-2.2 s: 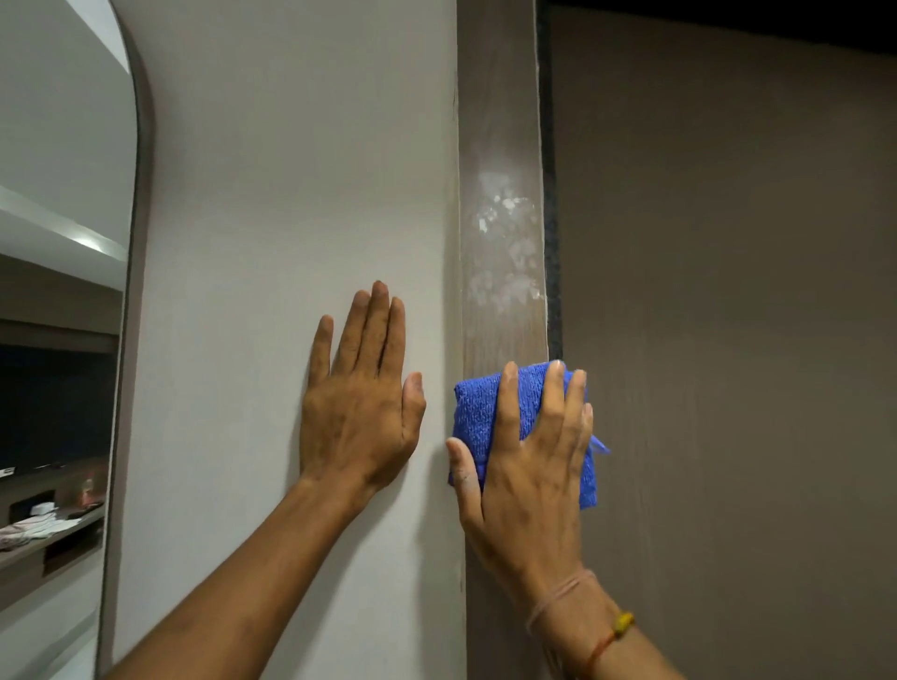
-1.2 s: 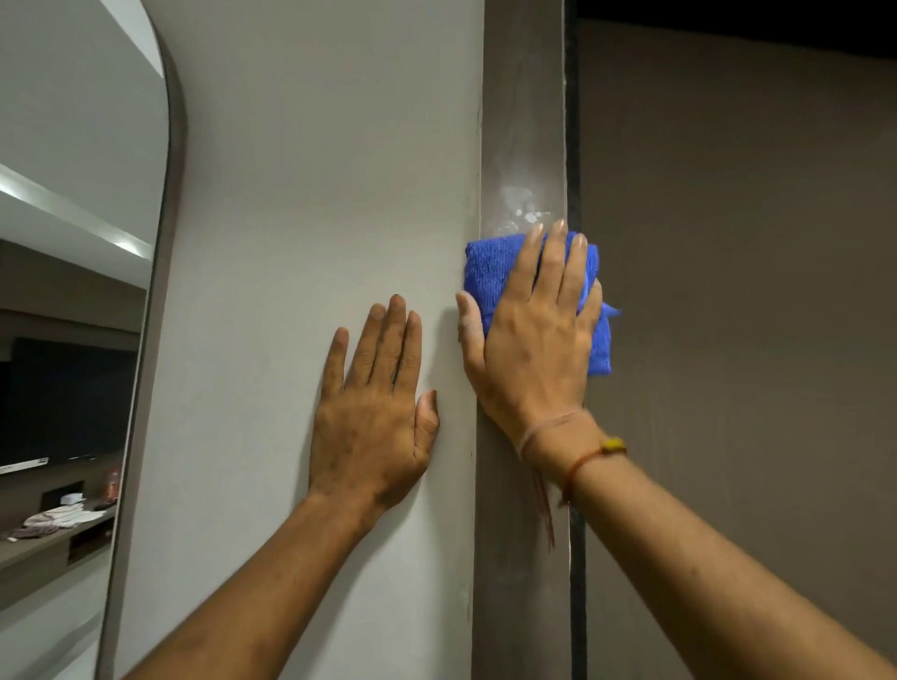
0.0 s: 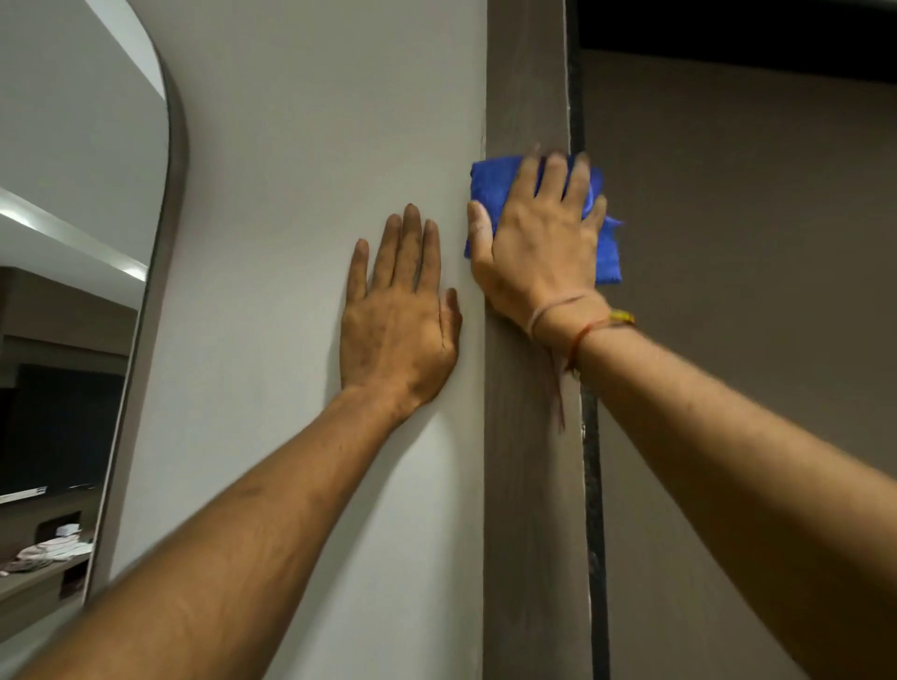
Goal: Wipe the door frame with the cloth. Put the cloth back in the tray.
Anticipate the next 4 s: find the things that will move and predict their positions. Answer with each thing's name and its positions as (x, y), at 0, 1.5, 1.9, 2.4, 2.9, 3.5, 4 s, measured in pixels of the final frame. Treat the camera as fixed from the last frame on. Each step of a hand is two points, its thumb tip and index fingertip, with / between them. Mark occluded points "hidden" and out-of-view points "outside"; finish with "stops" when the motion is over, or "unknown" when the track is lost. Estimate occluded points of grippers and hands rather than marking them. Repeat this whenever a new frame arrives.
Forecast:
blue cloth: (542, 220) (546, 296) (547, 386) (702, 595) hidden hidden hidden
left hand: (447, 284)/(424, 216) (443, 287)/(419, 218) (441, 304)/(422, 234) (678, 586)/(637, 511) unknown
right hand: (475, 206)/(538, 158) (466, 292)/(523, 225) (468, 394)/(537, 316) (677, 596)/(701, 509) unknown

